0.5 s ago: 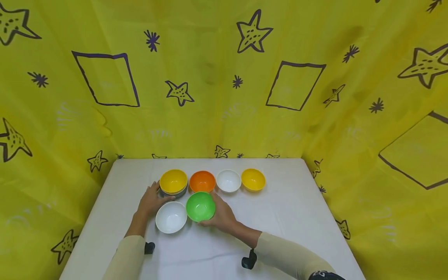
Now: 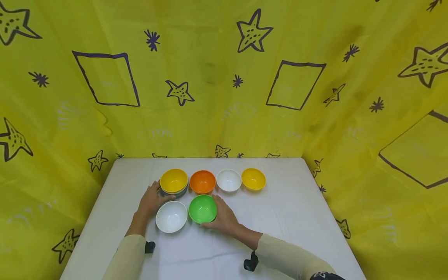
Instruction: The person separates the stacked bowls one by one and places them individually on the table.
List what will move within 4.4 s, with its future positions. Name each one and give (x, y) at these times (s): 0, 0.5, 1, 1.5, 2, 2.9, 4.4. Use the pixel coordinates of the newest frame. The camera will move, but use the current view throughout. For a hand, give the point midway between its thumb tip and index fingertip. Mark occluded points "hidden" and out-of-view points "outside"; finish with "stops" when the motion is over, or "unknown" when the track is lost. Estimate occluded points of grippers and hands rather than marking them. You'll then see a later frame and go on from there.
yellow bowl: (174, 181) (174, 181) (174, 181) (174, 181) (173, 181) (173, 181) (206, 181)
right hand: (206, 211) (210, 205) (200, 182) (184, 172) (180, 179) (180, 181) (212, 183)

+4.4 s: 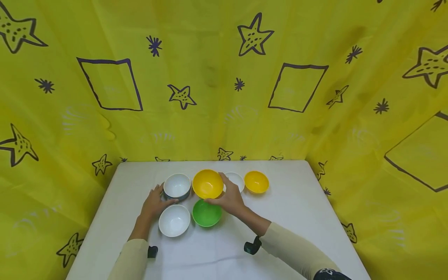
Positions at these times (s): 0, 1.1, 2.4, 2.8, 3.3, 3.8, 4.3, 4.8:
yellow bowl: (208, 184) (238, 208) stops
right hand: (214, 187) (243, 210) (224, 181) (212, 173) (199, 170) (190, 171) (186, 179) (183, 186)

